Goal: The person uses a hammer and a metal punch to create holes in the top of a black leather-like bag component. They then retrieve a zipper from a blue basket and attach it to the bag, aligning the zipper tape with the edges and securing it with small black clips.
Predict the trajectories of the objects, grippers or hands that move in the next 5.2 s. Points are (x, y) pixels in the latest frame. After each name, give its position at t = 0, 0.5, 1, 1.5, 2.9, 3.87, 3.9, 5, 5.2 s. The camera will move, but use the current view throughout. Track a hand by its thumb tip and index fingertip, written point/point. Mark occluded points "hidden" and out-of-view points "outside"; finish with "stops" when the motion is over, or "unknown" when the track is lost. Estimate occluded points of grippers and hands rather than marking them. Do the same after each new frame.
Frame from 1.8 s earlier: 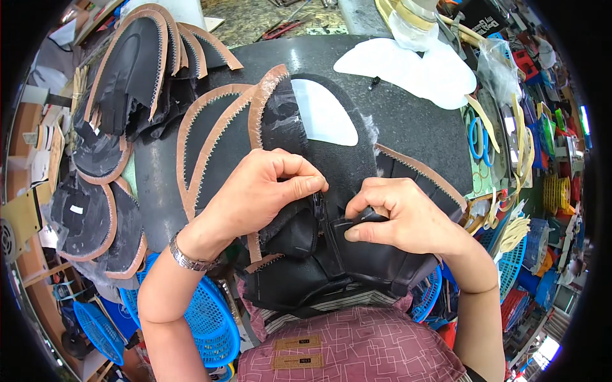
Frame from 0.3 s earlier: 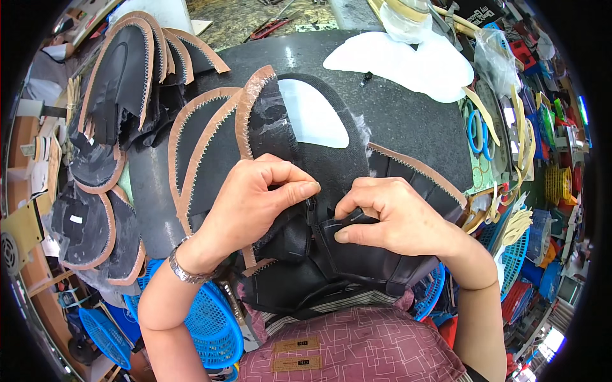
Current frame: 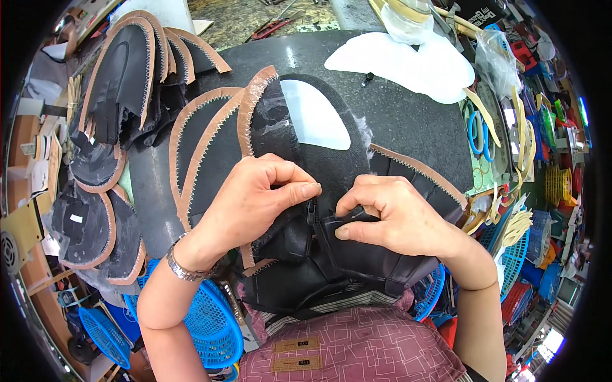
black shoe vamp with tan trim: (284, 143) (283, 143) (281, 142) (275, 145) (265, 143) (258, 137) (256, 135) outside outside
black leather side panel with zipper tape: (382, 253) (379, 251) (380, 247) (385, 244) (400, 187) (400, 194) (404, 195) outside outside
joined black shoe upper with tan trim: (195, 132) (195, 132) (195, 132) (195, 132) hidden (180, 142) (180, 142) (149, 29) (130, 33)
black shoe vamp with tan trim: (121, 76) (121, 76) (121, 76) (121, 76) (121, 76) (121, 76) (121, 76) (92, 101) (105, 121)
left hand: (312, 190)/(310, 190) (315, 196)/(312, 187) (317, 184)/(307, 184) (318, 184)/(308, 187) (244, 136)/(236, 119) (242, 165)/(206, 127) (214, 167)/(177, 139) (89, 118)/(89, 122) (113, 134)/(111, 142)
right hand: (345, 234)/(344, 212) (346, 223)/(349, 206) (336, 220)/(327, 207) (334, 226)/(330, 214) (398, 178)/(402, 153) (386, 173)/(395, 140) (389, 175)/(398, 138) (262, 6)/outside (245, 40)/(243, 11)

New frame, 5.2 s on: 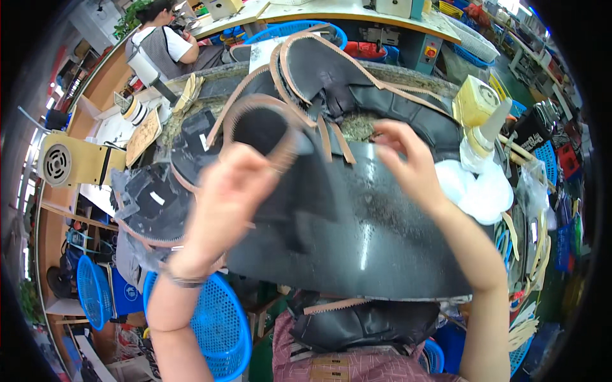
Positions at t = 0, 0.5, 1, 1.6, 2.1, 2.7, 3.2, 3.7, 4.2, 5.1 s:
black shoe vamp with tan trim: (277, 167) (360, 221) (361, 222) (355, 221) stops
small black zipper slider: (435, 197) (435, 197) (435, 197) (435, 206) (392, 252) (393, 254) (394, 256) (398, 252) (394, 250) (392, 257)
left hand: (273, 177)/(268, 181) (372, 254)/(397, 236) (364, 264)/(385, 234) (375, 262)/(376, 256) (379, 259)/(378, 254) (382, 258)/(378, 255) (381, 258)/(377, 255) (383, 260)/(382, 256) stops
right hand: (375, 153)/(379, 128) (381, 257)/(380, 245) (380, 260)/(379, 248) (431, 208)/(431, 208) (395, 248)/(395, 226) (403, 258)/(398, 243) (401, 268)/(400, 247) (399, 252)/(404, 227) (396, 246)/(403, 219) (399, 259)/(399, 247)

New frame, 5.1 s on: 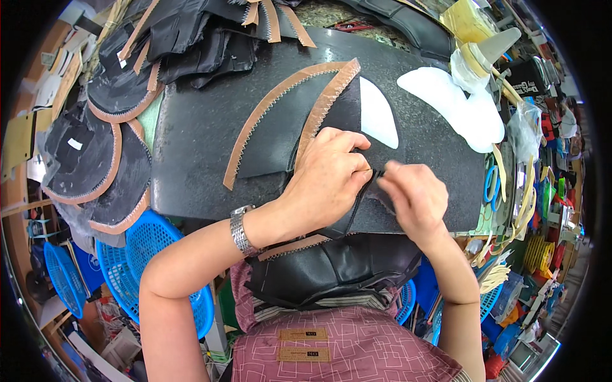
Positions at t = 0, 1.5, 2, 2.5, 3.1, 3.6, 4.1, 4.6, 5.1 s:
black leather side panel with zipper tape: (335, 267) (335, 267) (352, 264) (359, 265) (392, 237) (388, 250) (381, 254) (382, 254) (383, 240)
small black zipper slider: (379, 175) hidden hidden hidden (362, 192) (356, 182) (353, 191) (357, 187) hidden
left hand: (366, 176)/(362, 173) (365, 175)/(361, 171) (376, 175)/(374, 171) (362, 179)/(353, 182) (356, 199)/(352, 195) (362, 162)/(355, 171) (363, 167)/(351, 173) (355, 179)/(346, 176) (355, 171)/(343, 171)
right hand: (385, 179)/(389, 161) (374, 178)/(373, 164) (302, 284)/(285, 259) (378, 272)/(383, 262) (371, 189)/(380, 165) (373, 204)/(380, 197) (364, 208)/(369, 203) (362, 199)/(370, 197) (359, 219)/(359, 200)

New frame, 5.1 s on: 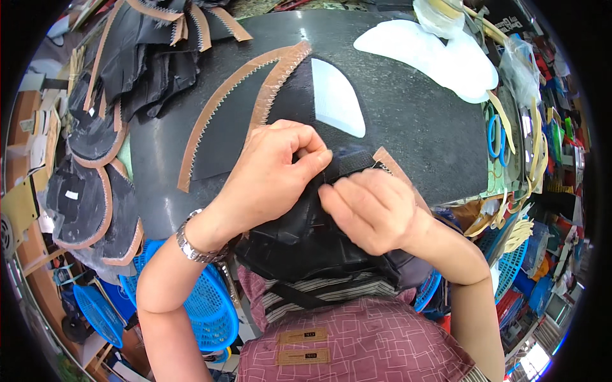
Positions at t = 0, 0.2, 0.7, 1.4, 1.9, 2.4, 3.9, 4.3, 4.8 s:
black shoe vamp with tan trim: (282, 115) (285, 116) (287, 113) (273, 102) (274, 120) (272, 120) (334, 73) stops
black leather side panel with zipper tape: (378, 224) (379, 217) (382, 219) (389, 226) (408, 182) (415, 187) (435, 189) stops
black shoe vamp with tan trim: (129, 55) (129, 55) (129, 55) (129, 55) (117, 57) (137, 106) (263, 116) (250, 122) (256, 125)
left hand: (325, 157)/(312, 160) (326, 156)/(314, 160) (330, 159)/(318, 153) (326, 145)/(317, 138) (190, 11)/outside (97, 102)/(97, 91) (316, 157)/(316, 141) (285, 186)/(281, 135) (301, 184)/(296, 164)
right hand: (341, 208)/(332, 190) (342, 213)/(334, 200) (338, 225)/(337, 217) (385, 214)/(403, 169) (393, 147)/(394, 103) (388, 120)/(368, 78) (310, 158)/(302, 161) (307, 151)/(306, 156) (516, 79)/(531, 82)

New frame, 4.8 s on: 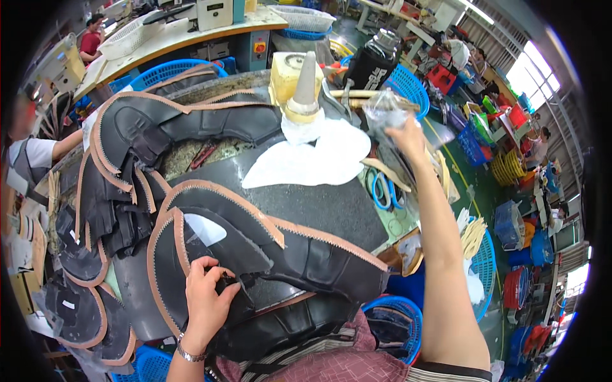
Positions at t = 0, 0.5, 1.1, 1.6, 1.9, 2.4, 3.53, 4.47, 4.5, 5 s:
clear plastic bag: (392, 115) (399, 125) (397, 128) (393, 132) (397, 132) (387, 136) stops
handful of black zipper sliders: hidden hidden hidden hidden hidden (322, 180) (319, 196) stops
left hand: (232, 290)/(224, 278) (235, 292)/(227, 280) (234, 292)/(227, 281) (235, 291)/(227, 281) (235, 288)/(229, 279) (229, 280)/(227, 273) (234, 278)/(231, 272) stops
right hand: (387, 127)/(402, 118) (396, 125)/(402, 127) (382, 129)/(382, 128) (376, 127)/(385, 124) (384, 125)/(384, 120) (322, 190)/(325, 187) (263, 260)/(255, 253) (246, 270)/(198, 230) (246, 270)/(199, 230) (246, 270)/(218, 251)

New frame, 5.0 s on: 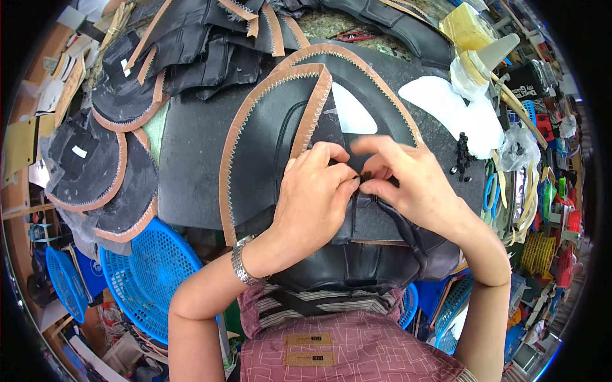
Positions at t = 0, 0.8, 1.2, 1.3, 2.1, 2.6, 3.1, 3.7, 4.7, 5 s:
black leather side panel with zipper tape: (349, 267) (345, 262) (330, 264) (339, 276) (380, 258) stops
small black zipper slider: (366, 177) (363, 179) (361, 180) (359, 187) (349, 194) (351, 201) (352, 199) hidden hidden hidden
left hand: (352, 184)/(349, 177) (371, 176)/(365, 174) (360, 173)/(356, 172) (354, 179)/(351, 180) (352, 182)/(344, 184) (353, 193)/(345, 187) (354, 188)/(346, 185) (356, 189)/(348, 186) (357, 195)/(345, 193) (354, 192)/(345, 189)
right hand: (371, 187)/(361, 147) (310, 279)/(296, 264) (315, 287)/(309, 278) (339, 297)/(345, 289) (369, 228)/(380, 212) (370, 222)/(379, 208) (371, 221)/(382, 205) (354, 218)/(368, 191) (355, 213)/(376, 213) (356, 212)/(371, 204)

